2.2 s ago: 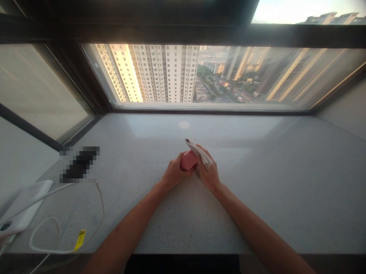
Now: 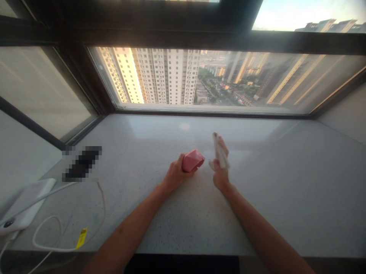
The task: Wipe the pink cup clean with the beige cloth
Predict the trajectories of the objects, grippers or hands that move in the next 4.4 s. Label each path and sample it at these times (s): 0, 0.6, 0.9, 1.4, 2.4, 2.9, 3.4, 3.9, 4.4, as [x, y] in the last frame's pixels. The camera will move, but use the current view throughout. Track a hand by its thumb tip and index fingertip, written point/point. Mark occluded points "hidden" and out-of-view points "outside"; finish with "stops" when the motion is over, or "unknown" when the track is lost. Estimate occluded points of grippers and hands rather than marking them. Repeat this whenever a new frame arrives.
beige cloth: [220, 153] [193, 162] [195, 157] [206, 154] [196, 162] [194, 159] [195, 159] [195, 159] [192, 158]
right hand: [211, 161]/[214, 143] [186, 176]/[180, 157] [192, 159]/[186, 149] [201, 153]/[194, 150] [192, 172]/[185, 153] [192, 161]/[187, 150] unknown

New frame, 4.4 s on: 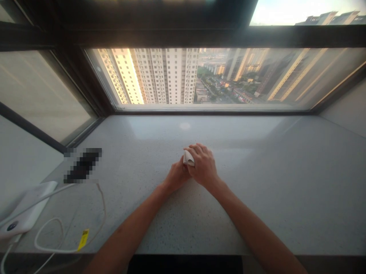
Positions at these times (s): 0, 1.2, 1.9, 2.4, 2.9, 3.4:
beige cloth: [192, 158] [190, 156] [206, 152] [199, 156] [192, 159] hidden
left hand: [193, 171]/[191, 163] [194, 171]/[192, 167] [199, 173]/[192, 160] [198, 176]/[194, 155] [189, 167]/[188, 168] [198, 170]/[190, 161]
right hand: [190, 160]/[184, 150] [187, 158]/[183, 151] [203, 143]/[195, 147] [196, 158]/[190, 152] [185, 169]/[178, 152] unknown

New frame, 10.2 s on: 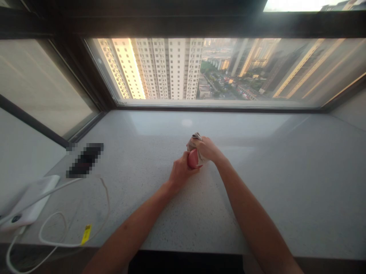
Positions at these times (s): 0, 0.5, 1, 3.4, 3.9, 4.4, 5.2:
beige cloth: [197, 146] [199, 147] [200, 147] [214, 126] [191, 146] [194, 145] [212, 123]
left hand: [202, 166]/[193, 158] [199, 167]/[191, 159] [196, 166]/[190, 155] [195, 162]/[189, 152] unknown

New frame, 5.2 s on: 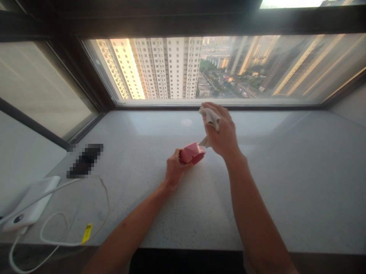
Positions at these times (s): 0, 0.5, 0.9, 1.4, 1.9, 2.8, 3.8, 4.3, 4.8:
beige cloth: [209, 122] [190, 146] [190, 147] [202, 147] [227, 126] [200, 148] [198, 155] [202, 150] hidden
right hand: [205, 121]/[199, 111] [178, 147]/[180, 148] [184, 140]/[185, 145] [198, 137]/[195, 143] [216, 131]/[214, 113] [199, 147]/[192, 139] [197, 158]/[191, 144] [198, 150]/[194, 142] unknown

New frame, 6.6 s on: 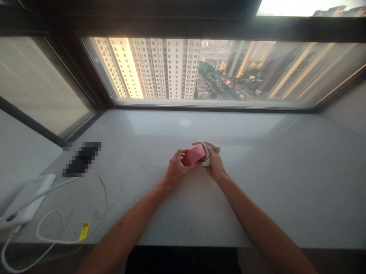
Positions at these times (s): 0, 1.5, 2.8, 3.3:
beige cloth: hidden [206, 150] [196, 155] hidden

